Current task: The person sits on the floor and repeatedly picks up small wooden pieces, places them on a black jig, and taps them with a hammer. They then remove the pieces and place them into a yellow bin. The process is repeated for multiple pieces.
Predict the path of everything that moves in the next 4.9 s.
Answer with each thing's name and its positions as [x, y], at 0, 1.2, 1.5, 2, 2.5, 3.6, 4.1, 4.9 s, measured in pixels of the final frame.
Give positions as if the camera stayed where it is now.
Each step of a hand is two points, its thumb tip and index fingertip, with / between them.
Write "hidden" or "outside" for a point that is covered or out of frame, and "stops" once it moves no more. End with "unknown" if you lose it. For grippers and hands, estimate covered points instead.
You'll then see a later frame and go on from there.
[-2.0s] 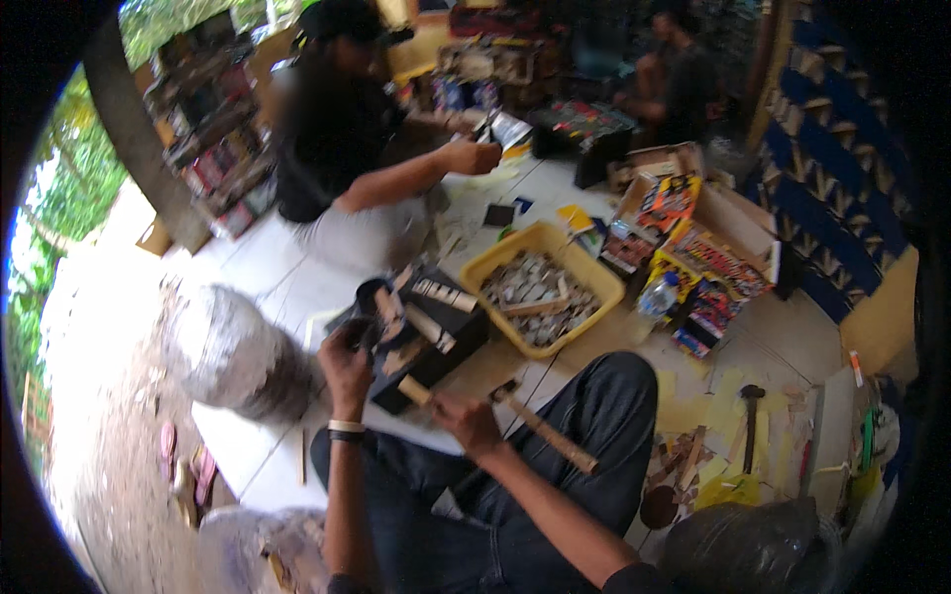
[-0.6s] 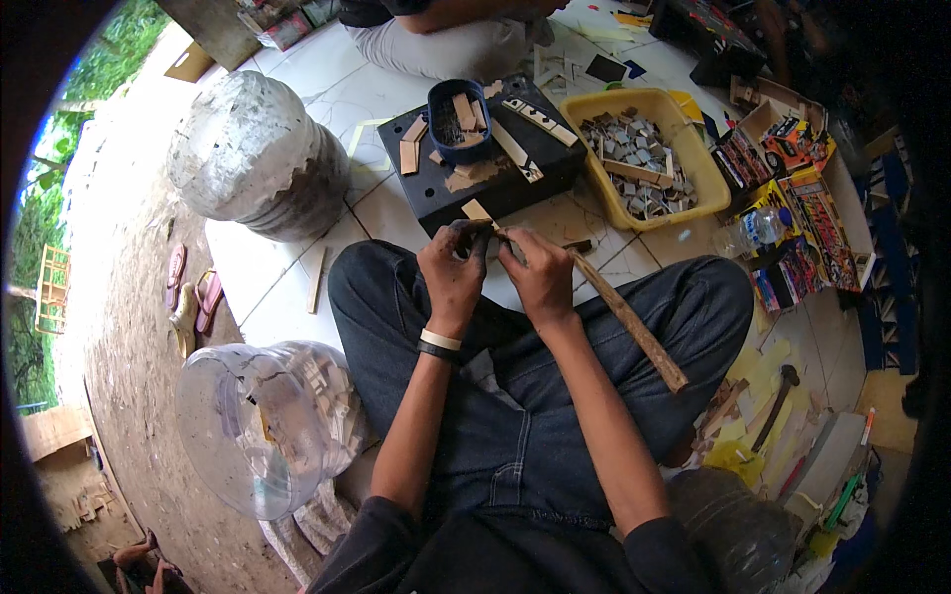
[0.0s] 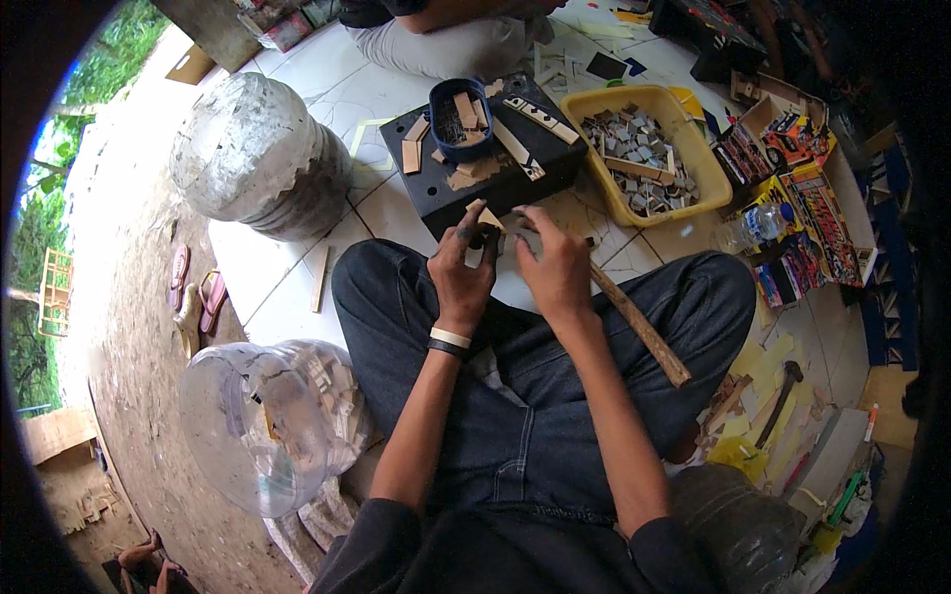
long wooden-handled hammer: [632, 316] [642, 311] [584, 286] [556, 306] [564, 280] [561, 309] [562, 295] [549, 310]
left hand: [492, 237]/[482, 205] [505, 240]/[486, 203] [500, 240]/[475, 203] [496, 239]/[470, 204] [497, 238]/[472, 207] [500, 242]/[495, 220] [506, 235]/[505, 220] [489, 209]/[492, 210]
right hand: [518, 238]/[525, 211] [633, 399]/[617, 388] [612, 411]/[600, 416] [590, 406]/[590, 399] [591, 409]/[595, 401] [586, 403]/[597, 394] [589, 397]/[602, 383] [572, 408]/[591, 392]

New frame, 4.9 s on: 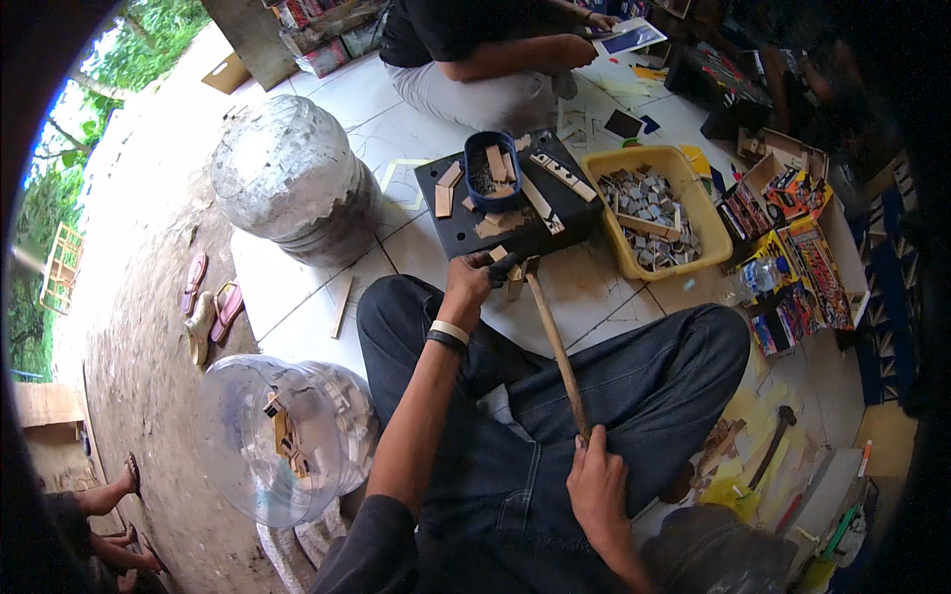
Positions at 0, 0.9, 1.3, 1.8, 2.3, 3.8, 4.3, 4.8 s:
long wooden-handled hammer: [559, 353] [581, 339] [574, 340] [558, 352] [561, 344] [606, 374] stops
plain wooden strip assembly: [505, 264] [507, 262] [506, 263] [504, 257] [510, 260] [498, 247] [518, 237] [565, 229]
left hand: [509, 257]/[511, 258] [509, 255]/[510, 253] [503, 258]/[508, 253] [500, 258]/[509, 252] [502, 258]/[512, 253] [406, 251]/[430, 242] [427, 229]/[449, 219] [434, 244]/[474, 221]
right hand: [574, 445]/[593, 431] [599, 430]/[586, 448] [592, 437]/[593, 441] [580, 439]/[587, 438] [587, 430]/[591, 428] [601, 293]/[610, 244] [586, 261]/[579, 244] [648, 252]/[639, 238]

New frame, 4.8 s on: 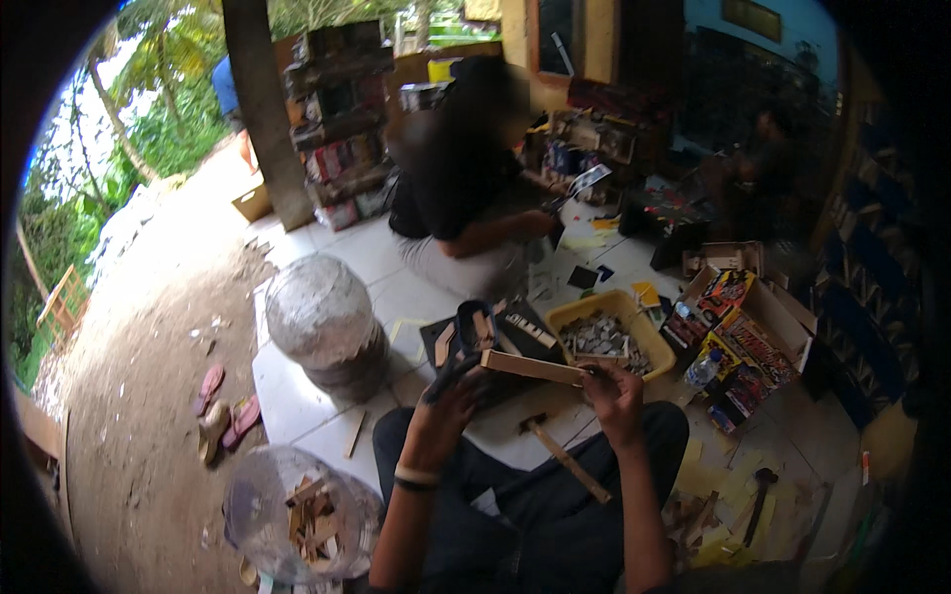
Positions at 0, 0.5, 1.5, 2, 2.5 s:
plain wooden strip assembly: [532, 368] [600, 339] stops
wooden strip with black markings: [511, 351] [511, 351] [537, 349] [524, 378] [496, 392]
left hand: [439, 379]/[465, 365] [426, 404]/[444, 393] [471, 410]/[473, 403] [527, 388]/[519, 363] [466, 381]/[475, 381]
right hand: [585, 371]/[579, 364] [652, 334]/[661, 314] [546, 376]/[555, 358] [536, 413]/[537, 392] [518, 424]/[512, 396]

